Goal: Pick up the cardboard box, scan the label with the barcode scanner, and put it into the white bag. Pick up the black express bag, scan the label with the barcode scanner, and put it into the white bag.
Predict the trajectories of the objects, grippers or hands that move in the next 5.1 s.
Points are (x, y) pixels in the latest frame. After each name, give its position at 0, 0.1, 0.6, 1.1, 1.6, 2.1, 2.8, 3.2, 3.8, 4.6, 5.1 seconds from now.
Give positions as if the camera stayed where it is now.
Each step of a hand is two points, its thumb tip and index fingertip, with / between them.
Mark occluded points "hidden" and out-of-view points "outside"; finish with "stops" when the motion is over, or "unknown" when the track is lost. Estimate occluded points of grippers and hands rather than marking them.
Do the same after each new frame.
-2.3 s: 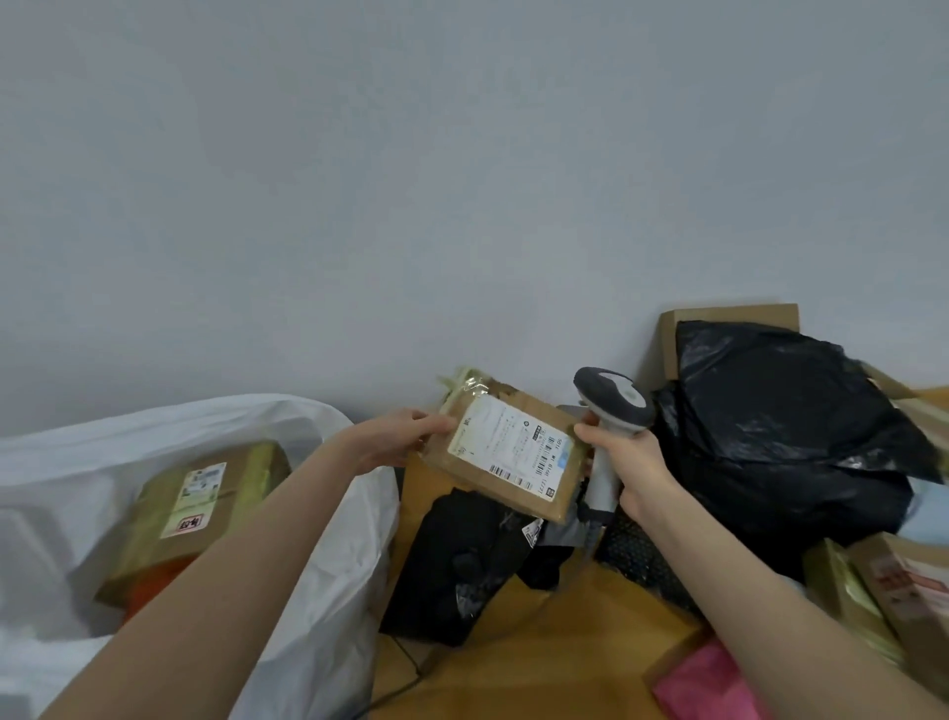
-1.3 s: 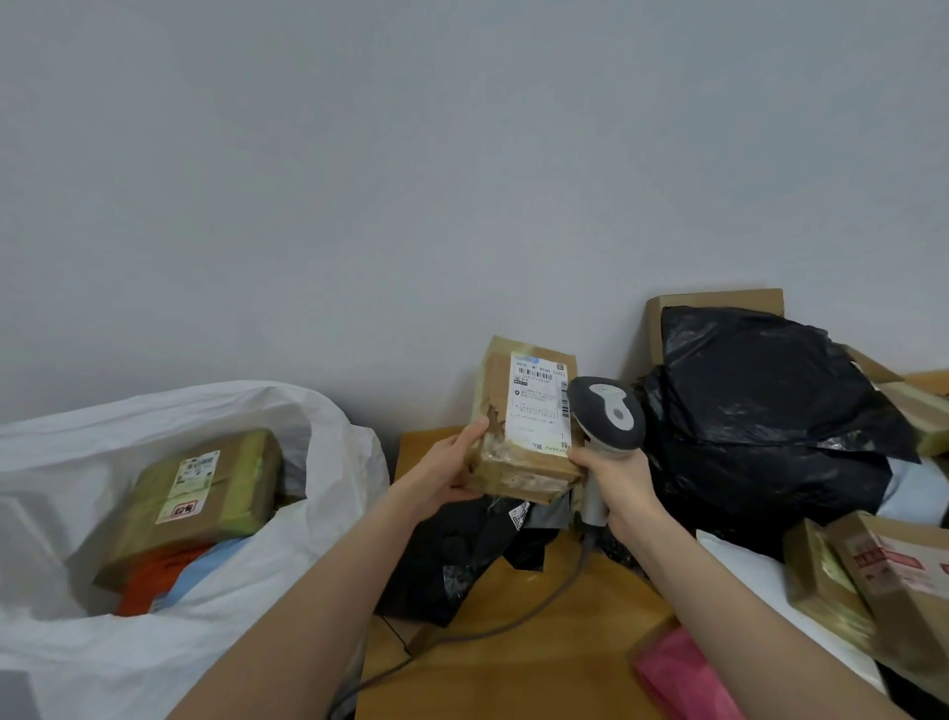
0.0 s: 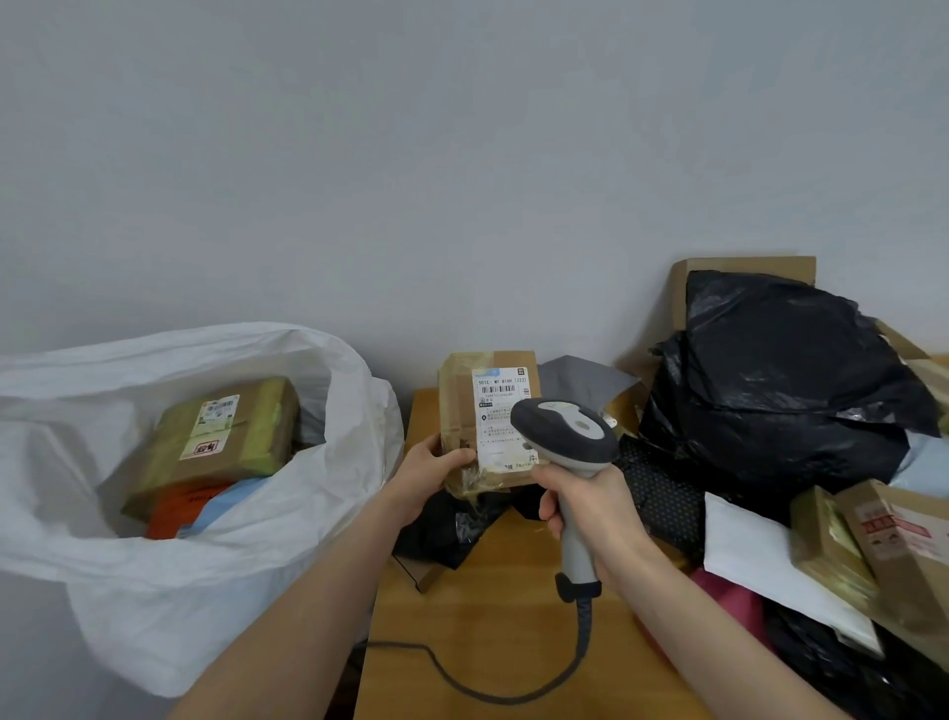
grey barcode scanner: (569, 463) (561, 447) (362, 393) (410, 401) (405, 388) (426, 369) (564, 431) (621, 445) (648, 390) (689, 442) (711, 420)
small taped cardboard box: (489, 420) (487, 413) (222, 461) (314, 427) (329, 423) stops
small black express bag: (452, 524) (452, 524) (452, 524) (452, 524) (452, 524) (452, 524) (452, 524) (452, 524) (509, 381) (607, 391) (604, 419)
left hand: (476, 453)/(467, 437) (466, 447)/(464, 435) (184, 467)/(202, 484) (292, 397)/(291, 415) (304, 447)/(305, 411) (262, 307)/(251, 317) (469, 374)/(470, 398) (517, 536)/(478, 466) (461, 370)/(460, 366) (560, 405)/(565, 375) (531, 391)/(476, 351)
right hand: (532, 474)/(534, 493) (524, 457)/(526, 470) (330, 403)/(340, 405) (372, 412)/(392, 417) (384, 403)/(388, 399) (403, 381)/(408, 380) (534, 435)/(542, 443) (593, 447)/(596, 456) (610, 389)/(616, 391) (639, 429)/(643, 436) (660, 435)/(683, 432)

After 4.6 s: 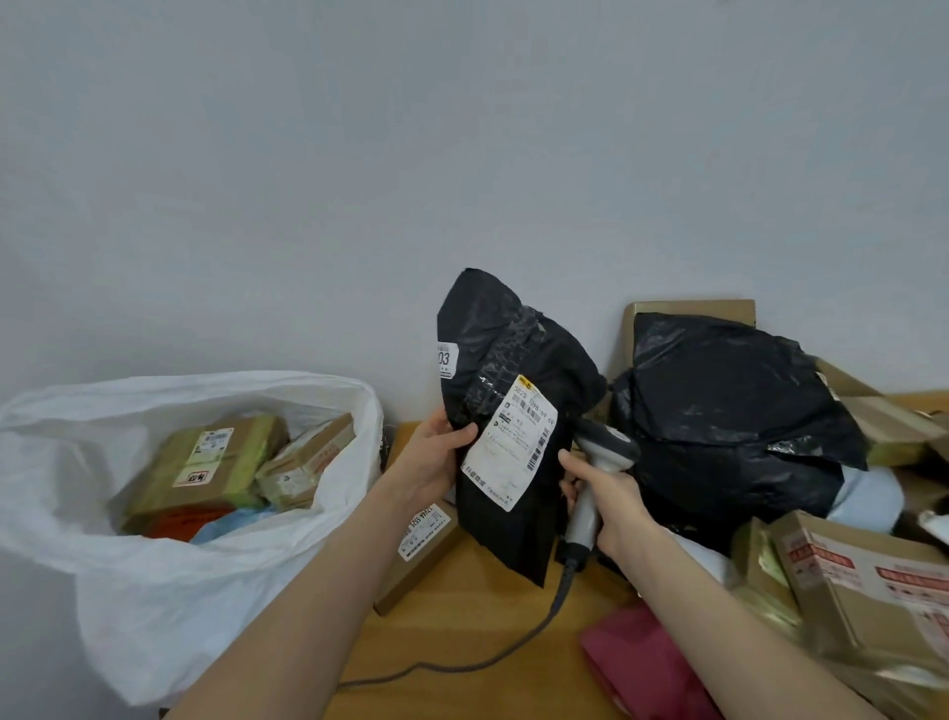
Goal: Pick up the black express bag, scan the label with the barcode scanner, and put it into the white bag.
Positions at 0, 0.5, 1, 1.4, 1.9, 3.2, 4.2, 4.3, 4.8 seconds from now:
grey barcode scanner: (599, 468) (624, 448) (596, 481) (563, 503) (562, 506) (313, 413) (393, 419) (420, 429) (640, 440)
small black express bag: (512, 419) (516, 443) (511, 439) (508, 446) (507, 449) (225, 475) (230, 462) (237, 468) (237, 468)
left hand: (483, 432)/(488, 405) (463, 419)/(422, 385) (455, 436)/(456, 436) (457, 443)/(452, 444) (457, 445)/(451, 447) (153, 482)/(154, 491) (266, 444)/(267, 432) (275, 433)/(272, 433) (564, 437)/(554, 405)
right hand: (554, 455)/(562, 462) (580, 462)/(599, 459) (561, 486)/(570, 504) (531, 521)/(542, 554) (531, 524)/(541, 552) (288, 428)/(288, 433) (375, 429)/(371, 431) (398, 439)/(398, 442) (611, 444)/(612, 451)

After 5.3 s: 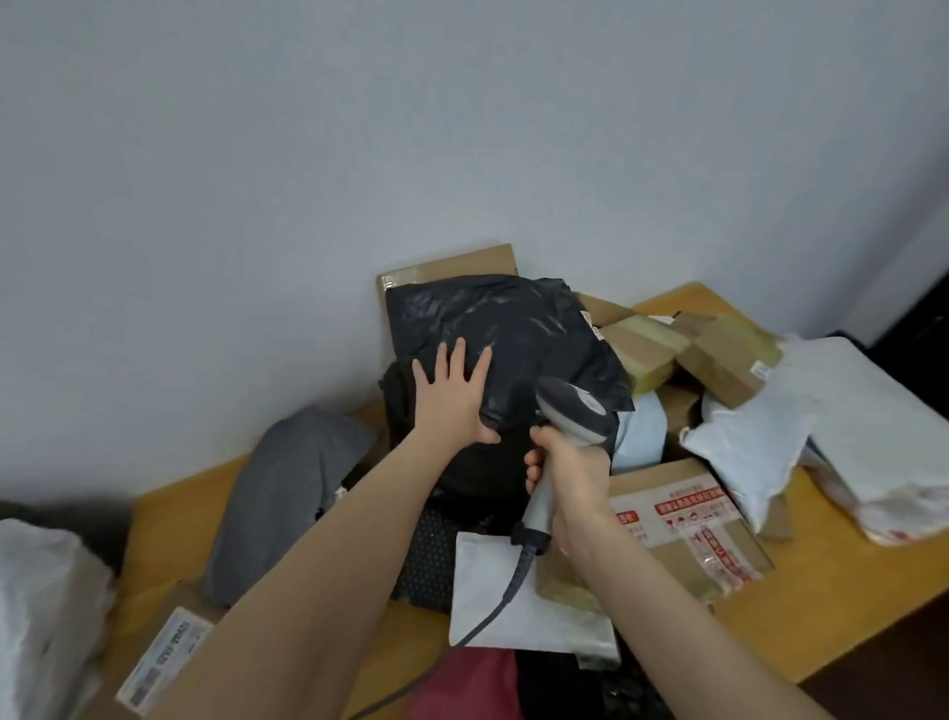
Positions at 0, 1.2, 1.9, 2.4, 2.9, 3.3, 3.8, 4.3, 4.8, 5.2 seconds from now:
grey barcode scanner: (565, 436) (370, 495) (257, 624) (246, 669) (238, 684) (242, 689) (256, 705) (252, 718) outside outside
large black express bag: (504, 344) (266, 421) (264, 462) (276, 466) (270, 484) (260, 492) (245, 505) (245, 509) (236, 516) (194, 581)
left hand: (497, 432)/(482, 345) (68, 537)/(70, 513) (73, 563)/(73, 553) (67, 602)/(78, 584) (78, 601)/(94, 580) (66, 616)/(82, 591) (55, 639)/(71, 622) (61, 638)/(73, 627) (48, 653)/(57, 647) outside
right hand: (530, 434)/(531, 444) (308, 539)/(333, 523) (200, 640)/(205, 686) (186, 695)/outside (195, 715)/outside outside outside outside outside outside

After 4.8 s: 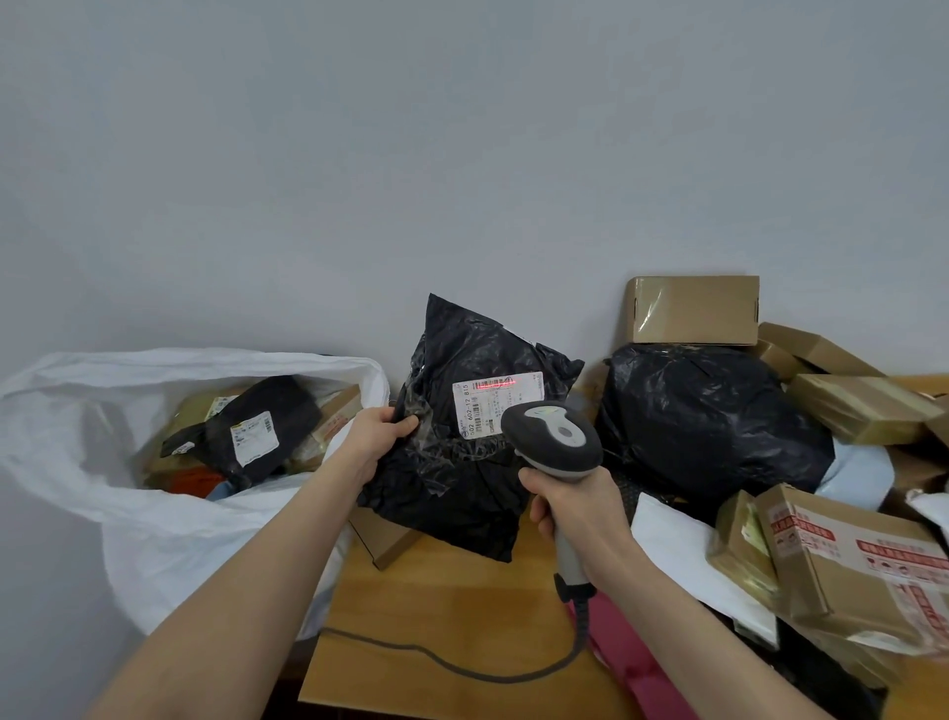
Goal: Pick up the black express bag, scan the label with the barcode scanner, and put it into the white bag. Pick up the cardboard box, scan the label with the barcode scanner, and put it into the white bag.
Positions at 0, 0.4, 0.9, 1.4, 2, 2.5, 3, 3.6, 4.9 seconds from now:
grey barcode scanner: (556, 463) (499, 443) (296, 394) (285, 394) (463, 476) (839, 644) outside outside (867, 481)
large black express bag: (463, 426) (423, 457) (249, 450) (280, 436) (257, 416) stops
cardboard box with red-printed tape: (856, 564) (856, 564) (856, 564) (856, 564) (856, 564) (856, 564) (836, 562) (834, 497) (671, 411)
left hand: (418, 421)/(420, 422) (371, 445)/(374, 447) (171, 455)/(173, 464) (220, 430)/(201, 412) (405, 436)/(409, 412) (671, 560)/(665, 525) (836, 542)/(775, 529) (829, 461)/(783, 441) (626, 434)/(594, 421)
right hand: (521, 474)/(532, 507) (463, 451)/(466, 459) (268, 404)/(272, 412) (265, 400)/(267, 407) (431, 470)/(436, 478) (780, 624)/(781, 638) (935, 564)/(923, 569) outside (821, 461)/(823, 458)

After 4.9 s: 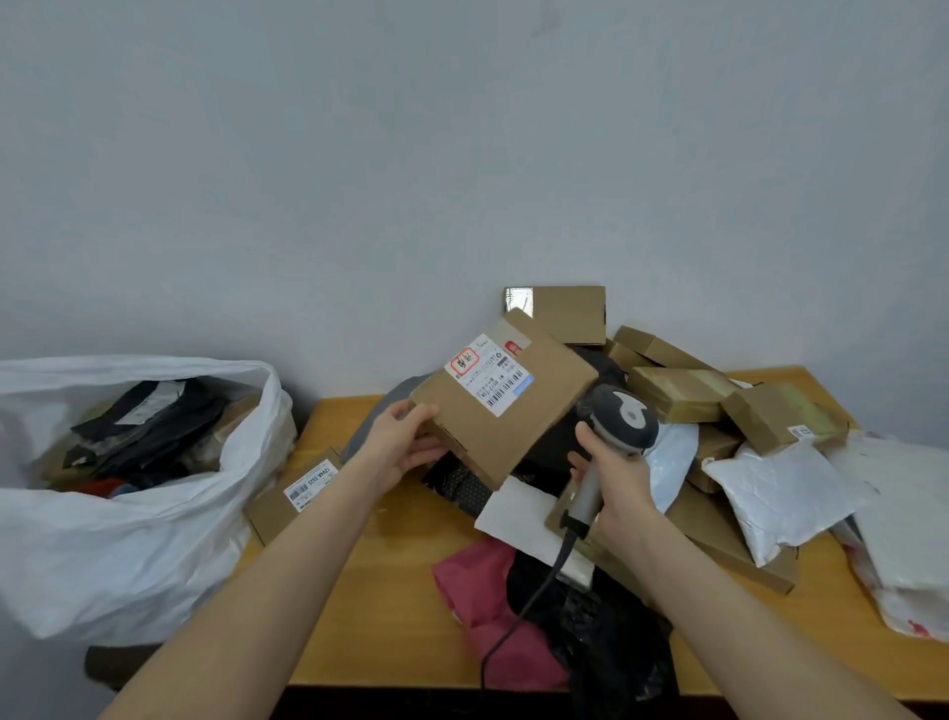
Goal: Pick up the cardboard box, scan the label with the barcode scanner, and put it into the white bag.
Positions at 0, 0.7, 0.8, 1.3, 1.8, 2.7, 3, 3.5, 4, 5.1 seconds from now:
grey barcode scanner: (611, 439) (627, 438) (621, 437) (538, 463) (526, 486) (490, 476) (441, 434) (243, 415) (133, 400) (319, 473)
cardboard box with red-printed tape: (501, 396) (512, 417) (501, 429) (473, 415) (477, 428) (464, 421) (408, 419) (157, 439) (95, 420) (95, 429)
left hand: (442, 412)/(429, 404) (445, 396)/(452, 405) (421, 392)/(425, 407) (411, 437)/(406, 438) (415, 448)/(408, 448) (397, 440)/(392, 441) (345, 443)/(345, 453) (57, 462)/(61, 488) (44, 423)/(40, 422) (295, 443)/(304, 421)
right hand: (575, 425)/(589, 425) (580, 428)/(595, 429) (573, 431)/(590, 430) (504, 467)/(510, 481) (492, 495)/(497, 516) (455, 480)/(458, 498) (408, 435)/(409, 444) (212, 420)/(220, 429) (108, 403)/(113, 411) (296, 461)/(299, 469)

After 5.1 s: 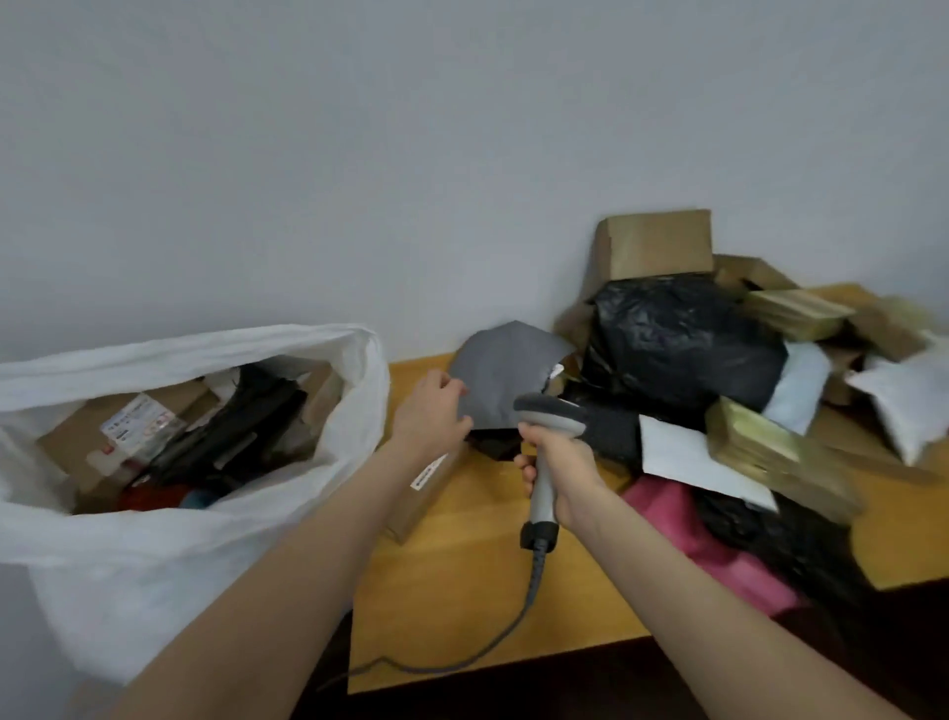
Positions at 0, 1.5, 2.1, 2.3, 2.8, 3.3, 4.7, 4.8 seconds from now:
grey barcode scanner: (549, 439) (939, 415) (890, 390) (865, 388) (825, 397) (823, 420) (373, 368) (350, 360)
cardboard box with yellowish tape: (781, 457) (746, 411) (712, 366) (681, 363) (623, 398) (605, 412) (291, 416) (292, 410)
left hand: (466, 411)/(461, 385) (782, 398)/(754, 382) (772, 424)/(813, 385) (727, 348)/(687, 349) (663, 409)/(624, 391) (638, 427)/(601, 412) (243, 398)/(231, 421) (237, 382)/(230, 401)
right hand: (514, 429)/(517, 438) (901, 390)/(891, 404) (845, 376)/(830, 386) (817, 394)/(808, 392) (788, 402)/(791, 415) (778, 427)/(791, 449) (342, 375)/(351, 383) (320, 369)/(327, 376)

